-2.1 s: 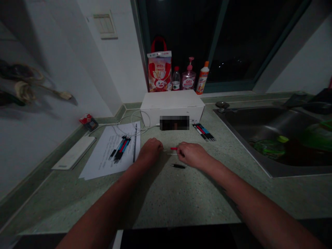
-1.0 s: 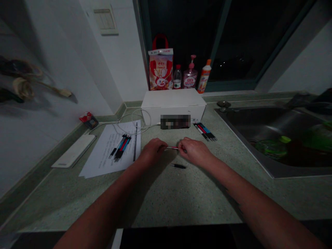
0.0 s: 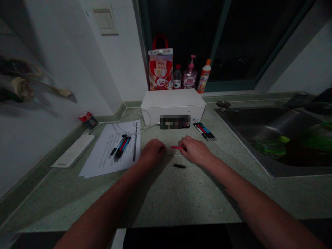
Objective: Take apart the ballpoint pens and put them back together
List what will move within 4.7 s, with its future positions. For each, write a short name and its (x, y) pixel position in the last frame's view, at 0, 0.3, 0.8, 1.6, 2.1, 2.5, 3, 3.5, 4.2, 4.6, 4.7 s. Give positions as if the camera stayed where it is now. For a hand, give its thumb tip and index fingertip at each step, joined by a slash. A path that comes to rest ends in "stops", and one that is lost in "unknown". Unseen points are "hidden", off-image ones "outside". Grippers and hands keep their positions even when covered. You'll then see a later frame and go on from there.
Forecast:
red ballpoint pen barrel: (177, 147) (177, 148) (175, 148) (176, 143) (175, 146) (183, 136) (188, 132) (183, 136) (176, 144) (189, 135) (188, 136)
thin white ink refill: (175, 155) (175, 155) (175, 155) (175, 155) (175, 155) (178, 155) (177, 143) (174, 138) (171, 143) (184, 124) (183, 128)
left hand: (163, 149)/(165, 151) (162, 149)/(164, 151) (161, 148)/(161, 150) (165, 144)/(167, 144) (169, 147)/(169, 145) (169, 155)/(170, 154) (167, 146)/(170, 146) (163, 142)/(168, 141) (166, 146)/(170, 141) (179, 165)/(178, 156) (180, 168)/(180, 164)
right hand: (182, 148)/(181, 148) (182, 149)/(181, 149) (180, 150)/(179, 148) (180, 146)/(179, 145) (178, 149)/(173, 147) (181, 140)/(181, 136) (188, 135)/(185, 131) (184, 138)/(180, 135) (179, 145)/(174, 143) (187, 136)/(185, 126) (187, 137)/(182, 129)

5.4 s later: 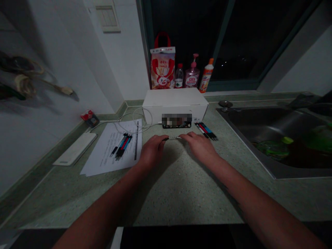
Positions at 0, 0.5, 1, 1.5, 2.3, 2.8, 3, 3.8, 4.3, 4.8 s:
red ballpoint pen barrel: (182, 138) (176, 144) (178, 145) (179, 147) (176, 148) (178, 149) (175, 149) (177, 146) stops
black pen grip with tip: (165, 140) (170, 144) (168, 145) (168, 147) (169, 147) (169, 147) (169, 149) (168, 145) (170, 144) (171, 145)
left hand: (163, 142)/(168, 138) (167, 147)/(173, 145) (168, 147)/(173, 145) (169, 149)/(173, 147) (168, 150)/(173, 145) (168, 150)/(172, 149) (169, 151)/(172, 150) (169, 147)/(170, 146) stops
right hand: (191, 142)/(179, 138) (181, 147)/(174, 144) (177, 146)/(174, 146) (176, 149)/(175, 146) (176, 148)/(174, 150) (175, 151)/(174, 149) (176, 150)/(176, 152) (177, 147)/(175, 148) stops

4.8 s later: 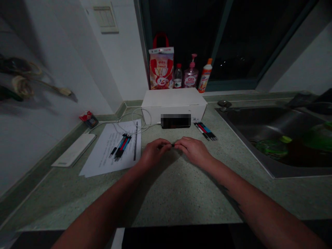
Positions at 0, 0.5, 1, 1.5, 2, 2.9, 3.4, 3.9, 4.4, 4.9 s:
red ballpoint pen barrel: (176, 145) (175, 141) (179, 144) (179, 145) (179, 138) (208, 128) (206, 126) (210, 129) stops
black pen grip with tip: (170, 145) (163, 143) (176, 153) (177, 154) hidden hidden hidden hidden hidden hidden
blue ballpoint pen barrel: (126, 143) (126, 143) (126, 143) (126, 143) (126, 143) (126, 143) (135, 142) (143, 141) (159, 140) (174, 146)
left hand: (168, 147)/(170, 146) (165, 145)/(166, 144) (177, 160)/(176, 159) (177, 161)/(176, 160) (174, 156)/(176, 154) (161, 142)/(162, 138) (127, 139)/(127, 140) (135, 142)/(135, 141) (155, 144)/(157, 142) (166, 147)/(169, 146)
right hand: (175, 146)/(174, 148) (179, 141)/(178, 138) (179, 137)/(181, 132) (178, 138)/(179, 129) (175, 142)/(173, 138) (213, 129)/(210, 127) (208, 127)/(207, 124) (190, 133)/(187, 131) (177, 143)/(173, 137) (179, 144)/(178, 149)

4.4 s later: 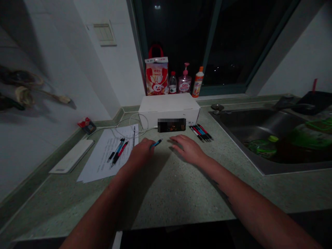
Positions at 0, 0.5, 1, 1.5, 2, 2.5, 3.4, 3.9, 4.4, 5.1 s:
blue ballpoint pen barrel: (156, 143) (169, 148) (170, 148) (173, 149) (170, 149) (173, 147) (181, 136) (171, 147) (170, 144) (176, 140)
black pen grip with tip: hidden (162, 148) (163, 149) (165, 150) (164, 150) (165, 150) (162, 154) (164, 157) stops
left hand: (152, 148)/(154, 146) (163, 150)/(166, 149) (164, 150)/(168, 149) (165, 151)/(169, 149) (165, 151)/(169, 149) (165, 151)/(169, 150) (163, 154)/(165, 153) (167, 146)/(167, 149) (164, 146)/(164, 144) (161, 150)/(166, 148)
right hand: (173, 146)/(170, 140) (175, 147)/(174, 152) (173, 148)/(172, 150) (172, 150)/(170, 150) (171, 150)/(170, 152) (172, 149)/(170, 148) (184, 138)/(180, 136) (172, 149)/(169, 146) (175, 146)/(173, 144) (181, 141)/(180, 141)

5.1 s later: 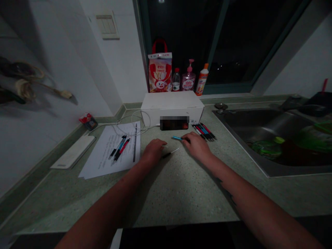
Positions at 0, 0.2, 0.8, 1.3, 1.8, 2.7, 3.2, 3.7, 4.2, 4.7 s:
black pen grip with tip: (167, 155) (167, 155) (167, 154) (167, 154) (164, 149) (160, 148) (162, 147) (171, 145) stops
left hand: (163, 148)/(168, 147) (163, 147)/(167, 148) (168, 148)/(170, 151) (171, 155)/(172, 155) (166, 152)/(170, 149) (160, 147)/(161, 150) (167, 149)/(167, 142) (169, 148)/(171, 148) (168, 148)/(170, 151) (168, 148)/(170, 151)
right hand: (183, 140)/(182, 140) (183, 142)/(181, 141) (179, 144)/(177, 142) (177, 151)/(176, 153) (177, 148)/(177, 150) (184, 147)/(184, 151) (176, 150)/(171, 146) (177, 143)/(176, 146) (176, 145)/(175, 149) (174, 146)/(175, 150)

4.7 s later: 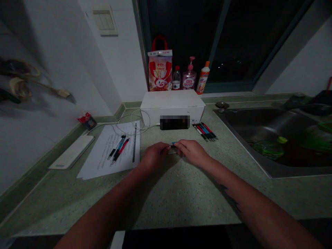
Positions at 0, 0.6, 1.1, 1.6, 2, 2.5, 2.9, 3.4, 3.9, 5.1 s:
black pen grip with tip: (172, 147) (177, 145) (176, 145) (176, 157) (176, 159) (175, 148) (176, 148) (173, 146) (174, 145) (178, 153)
left hand: (169, 148)/(171, 152) (168, 147)/(171, 146) (169, 147)/(171, 148) (157, 145)/(161, 146) (155, 149)/(161, 147) (165, 148)/(167, 148) (169, 149)/(169, 148) (169, 149)/(169, 147) (169, 148)/(169, 147) (171, 155)/(173, 154)
right hand: (175, 146)/(175, 150) (174, 148)/(172, 148) (174, 147)/(172, 149) (175, 161)/(171, 157) (175, 162)/(174, 157) (176, 153)/(176, 151) (177, 151)/(176, 148) (175, 148)/(174, 147) (175, 147)/(174, 146) (177, 146)/(179, 150)

